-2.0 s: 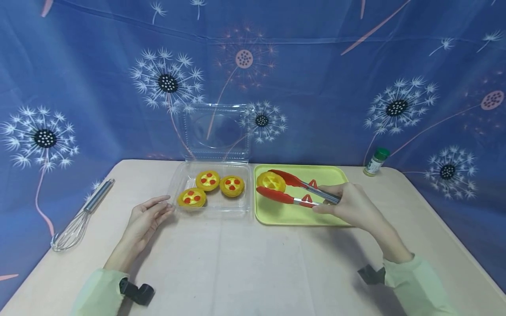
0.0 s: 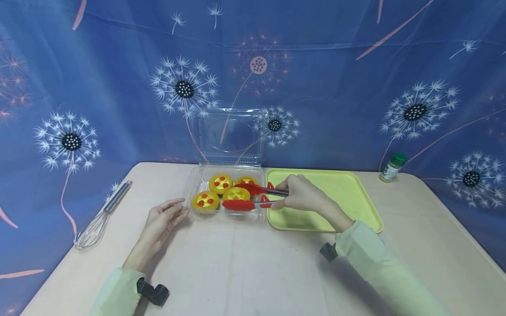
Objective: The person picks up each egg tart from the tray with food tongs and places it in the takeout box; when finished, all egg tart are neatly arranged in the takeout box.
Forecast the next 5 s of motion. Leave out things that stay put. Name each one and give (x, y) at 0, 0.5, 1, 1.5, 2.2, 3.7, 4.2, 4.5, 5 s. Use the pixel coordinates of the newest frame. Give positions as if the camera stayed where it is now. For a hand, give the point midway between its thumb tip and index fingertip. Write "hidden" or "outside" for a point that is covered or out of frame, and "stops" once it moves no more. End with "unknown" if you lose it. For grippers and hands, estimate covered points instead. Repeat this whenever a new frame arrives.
red and steel food tongs: (267, 198) (267, 198) (267, 197) (275, 196) (319, 201) (445, 235) (440, 234) (441, 239) (442, 242)
right hand: (277, 208) (277, 207) (280, 206) (287, 200) (333, 206) (463, 242) (452, 253) (449, 257) (450, 260)

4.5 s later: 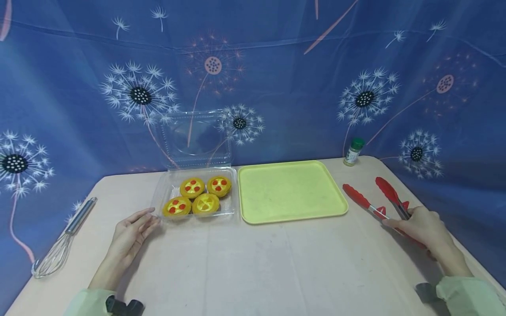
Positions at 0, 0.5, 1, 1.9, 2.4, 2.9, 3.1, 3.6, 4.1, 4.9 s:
clear plastic takeout box with hinged lid: (198, 172) (198, 172) (198, 172) (198, 172) (199, 171) (196, 185) (195, 189) (196, 193) stops
left hand: (154, 211) (155, 212) (155, 211) (155, 172) (166, 170) (167, 172) (165, 172) (162, 174) (154, 208) (156, 215)
right hand: (401, 228) (402, 231) (376, 200) (245, 169) (232, 166) (236, 166) (236, 164) (236, 167) (239, 202) (236, 208)

